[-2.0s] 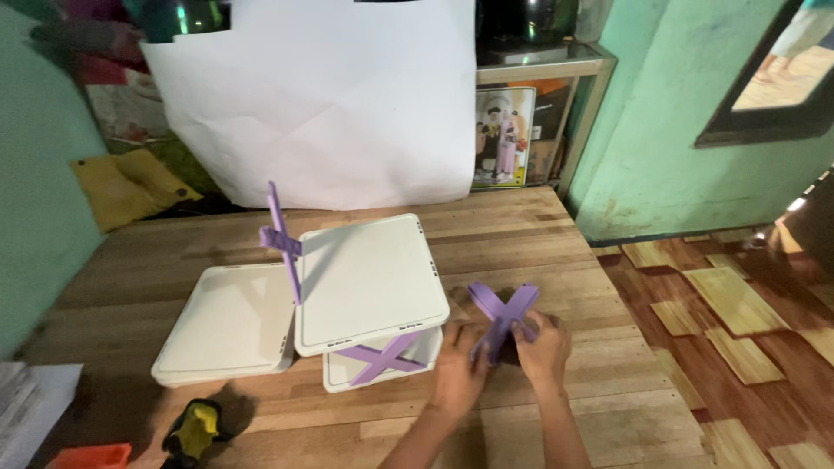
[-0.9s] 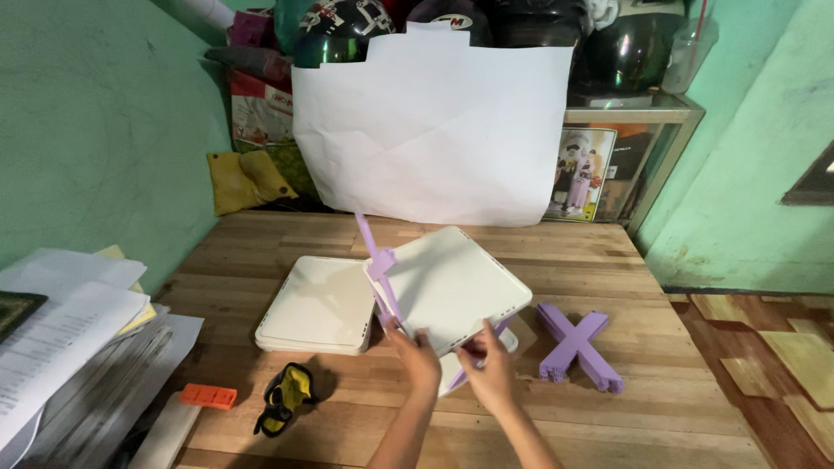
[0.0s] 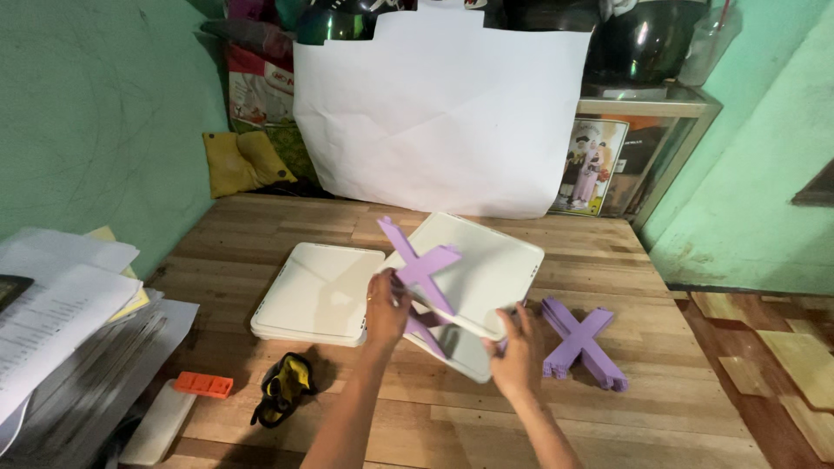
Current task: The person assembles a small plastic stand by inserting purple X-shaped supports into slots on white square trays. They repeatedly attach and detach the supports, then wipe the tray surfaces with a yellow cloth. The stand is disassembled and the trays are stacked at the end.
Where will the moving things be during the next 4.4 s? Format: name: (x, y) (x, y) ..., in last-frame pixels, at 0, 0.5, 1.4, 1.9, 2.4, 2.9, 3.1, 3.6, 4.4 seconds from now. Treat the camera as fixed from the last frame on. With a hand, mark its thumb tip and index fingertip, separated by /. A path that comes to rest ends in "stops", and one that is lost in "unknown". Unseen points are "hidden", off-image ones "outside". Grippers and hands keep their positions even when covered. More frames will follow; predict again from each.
purple X-shaped support: (418, 268) (454, 293) (462, 252) (472, 254) (472, 267) (551, 269) (591, 286) (607, 325) (588, 330)
purple X-shaped support: (420, 327) (453, 346) (461, 348) (464, 352) (462, 352) (450, 347) stops
left hand: (410, 295)/(394, 269) (438, 314)/(418, 298) (452, 286)/(431, 275) (457, 283)/(435, 273) (456, 294)/(436, 278) (529, 304)/(506, 284) (568, 323)/(546, 299) (594, 359)/(575, 336) (586, 361)/(561, 337)
right hand: (485, 339)/(499, 313) (464, 327)/(490, 309) (478, 287)/(499, 274) (480, 287)/(500, 283) (478, 301)/(499, 292) (554, 313)/(582, 301) (599, 330)/(628, 320) (621, 368)/(643, 359) (601, 363)/(628, 357)

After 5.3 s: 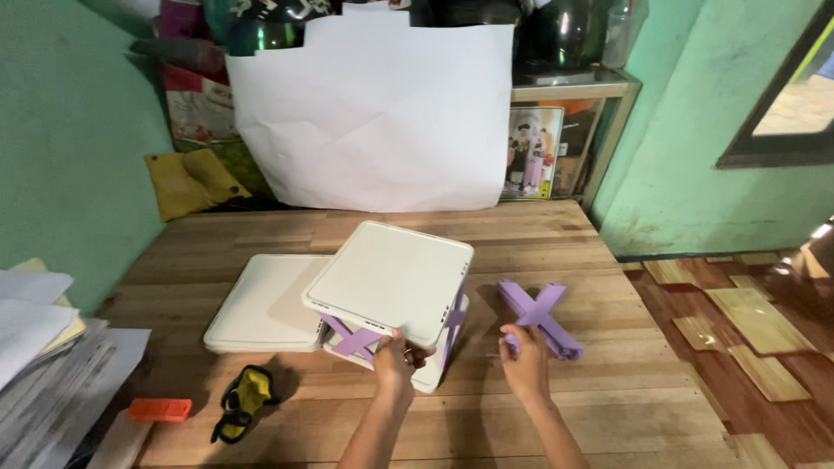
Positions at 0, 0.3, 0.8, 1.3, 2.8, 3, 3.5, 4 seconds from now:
white square tray: (391, 280) (388, 281) (410, 275) (401, 273) (390, 275) (392, 282) (408, 303) (423, 274)
white square tray: (397, 349) (398, 357) (403, 372) (409, 373) (396, 361) (391, 366) (404, 385) (415, 360)
purple X-shaped support: (453, 320) (431, 341) (416, 349) (405, 342) (379, 353) (372, 361) (347, 366) (348, 334)
purple X-shaped support: (353, 341) (326, 325) (332, 333) (339, 343) (325, 331) hidden hidden hidden
left hand: (392, 328)/(405, 339) (346, 322)/(363, 324) (309, 298)/(355, 291) (322, 301)/(382, 292) (303, 300)/(359, 307) (299, 300)/(352, 312) (299, 291)/(332, 299) (306, 307)/(309, 312)
right hand: (501, 339)/(504, 327) (472, 333)/(475, 317) (459, 292)/(432, 304) (479, 276)/(428, 291) (471, 311)/(451, 308) (484, 310)/(482, 302) (468, 318)/(470, 302) (457, 294)/(457, 296)

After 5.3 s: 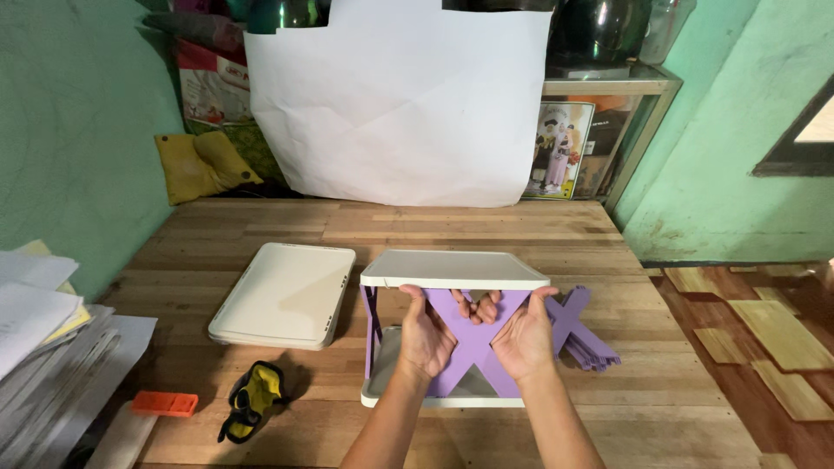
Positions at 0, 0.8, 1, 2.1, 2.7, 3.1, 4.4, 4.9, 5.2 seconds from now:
white square tray: (452, 268) (453, 265) (454, 272) (427, 281) (415, 292) (416, 289) (421, 291) (450, 275) (446, 279)
white square tray: (450, 369) (456, 373) (459, 378) (434, 365) (418, 379) (418, 375) (425, 376) (445, 364) (456, 388)
purple X-shaped support: (371, 326) (377, 334) (381, 326) (357, 336) (387, 379) (403, 379) (397, 367) (517, 334) (525, 340)
purple X-shaped support: hidden (466, 304) (458, 309) hidden hidden hidden hidden (441, 360) (440, 355)
purple X-shaped support: (474, 341) (485, 355) (496, 356) (467, 346) hidden hidden (501, 297) hidden hidden
left hand: (401, 281)/(456, 298) (399, 287)/(449, 304) (390, 299)/(419, 308) (391, 336)/(403, 336) (360, 335)/(349, 334) (353, 321)/(340, 324) (366, 336)/(355, 335) (365, 320)/(390, 318) (344, 309)/(412, 299)
right hand: (558, 280)/(500, 302) (560, 280)/(514, 314) (561, 278)/(514, 302) (431, 335)/(463, 330) (470, 317)/(483, 307) (477, 322)/(493, 331) (484, 333)/(475, 332) (506, 308)/(475, 297) (520, 290)/(456, 299)

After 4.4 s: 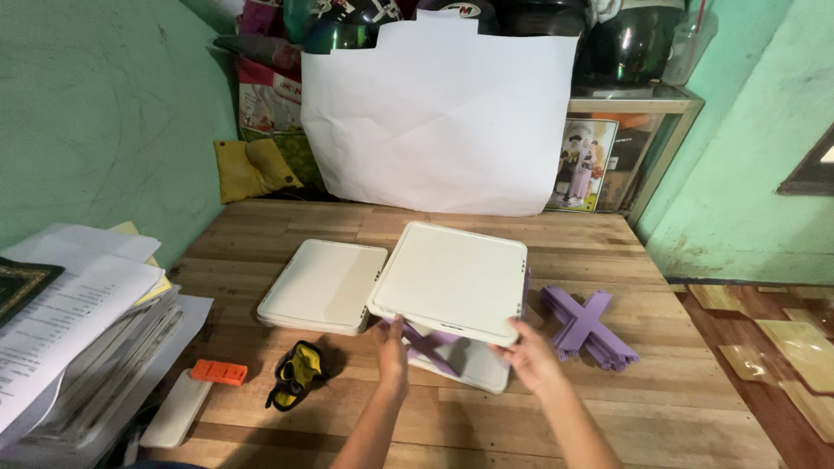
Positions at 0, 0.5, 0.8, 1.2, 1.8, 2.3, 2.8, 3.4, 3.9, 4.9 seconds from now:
white square tray: (451, 280) (480, 263) (477, 262) (476, 263) (469, 266) (467, 268) (458, 300) (450, 304) (431, 295) (350, 266)
white square tray: (453, 354) (474, 340) (485, 356) (484, 354) (472, 353) (472, 355) (474, 345) (462, 342) stops
purple X-shaped support: (427, 347) (540, 319) (549, 323) (544, 318) (537, 318) (536, 320) (539, 302) stops
purple X-shaped support: hidden (469, 339) (470, 328) (465, 331) (459, 335) (459, 339) (459, 358) (460, 369) stops
purple X-shaped support: (525, 289) hidden hidden hidden hidden hidden (450, 269) stops
left hand: (400, 318)/(388, 319) (403, 298)/(424, 299) (388, 284)/(446, 279) (385, 281)/(441, 281) (381, 288)/(434, 285) (381, 295)/(430, 291) (376, 310)/(415, 319) (395, 317)/(403, 315) (359, 317)/(366, 315) (322, 306)/(325, 311)
right hand: (508, 319)/(500, 319) (530, 294)/(501, 286) (544, 275)/(486, 282) (538, 271)/(484, 293) (519, 275)/(481, 281) (525, 282)/(480, 292) (529, 304)/(480, 323) (532, 309)/(501, 317) (511, 308)/(500, 309) (475, 324)/(480, 311)

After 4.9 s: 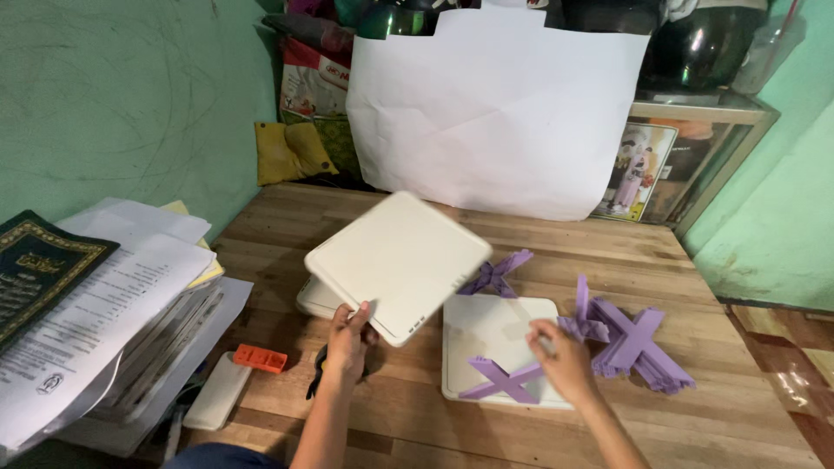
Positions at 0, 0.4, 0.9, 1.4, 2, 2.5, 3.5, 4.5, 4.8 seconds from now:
white square tray: (397, 264) (364, 263) (367, 273) stops
white square tray: (503, 349) (503, 349) (503, 349) (503, 349) (486, 331) (461, 300) (464, 295) (468, 288) (462, 291)
purple X-shaped support: (582, 326) (582, 326) (582, 326) (582, 326) (586, 340) (479, 400) (512, 363) (499, 337) (520, 279)
purple X-shaped support: (503, 382) (503, 382) (503, 382) (503, 382) (495, 344) (514, 298) (497, 376) (512, 389) (507, 377)
purple X-shaped support: (495, 274) (495, 274) (495, 274) (495, 274) (507, 262) (542, 301) (517, 273) (524, 249) (517, 249)
left hand: (366, 303)/(367, 308) (364, 298)/(360, 305) (371, 312)/(359, 312) (458, 394)/(456, 383) (469, 374)/(438, 363) (440, 338)/(431, 320) (447, 385)/(430, 355) (462, 304)/(452, 285) (455, 354)/(441, 338)
right hand: (524, 336)/(529, 323) (526, 348)/(526, 341) (524, 345)/(524, 339) (579, 337)/(546, 325) (495, 368)/(495, 360) (469, 359)/(461, 343) (538, 328)/(541, 316) (541, 332)/(528, 329) (541, 322)/(528, 313)

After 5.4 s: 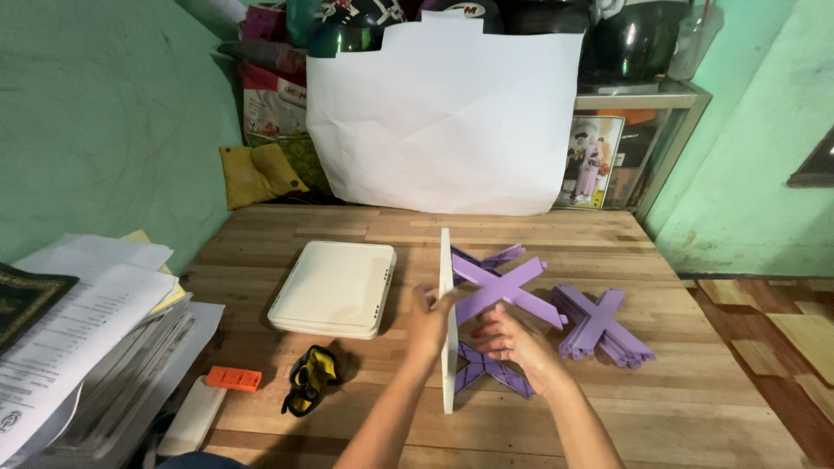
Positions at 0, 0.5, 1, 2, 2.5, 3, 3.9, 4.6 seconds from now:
white square tray: (447, 317) (434, 289) (440, 298) (447, 298) (435, 303) (434, 284) (442, 288) (445, 288)
purple X-shaped support: (486, 262) (478, 228) (502, 245) (513, 250) (501, 240) (486, 235) (495, 240) (504, 245)
purple X-shaped support: (485, 366) (470, 333) (488, 300) (480, 293) (476, 294) (456, 297) stops
purple X-shaped support: (502, 288) (485, 294) (493, 360) (490, 367) (485, 349) (488, 312) (493, 319) (502, 317)
left hand: (451, 288)/(440, 283) (438, 303)/(427, 285) (438, 355)/(430, 334) (427, 393)/(424, 347) (425, 379)/(417, 347) (426, 363)/(421, 333) (428, 370)/(421, 336) (429, 374)/(424, 339)
right hand: (500, 308)/(480, 320) (502, 308)/(481, 320) (455, 315)/(457, 335) (467, 290)/(450, 333) (448, 292)/(454, 308) (408, 358)/(432, 310) (417, 371)/(434, 327) (418, 376)/(443, 322)

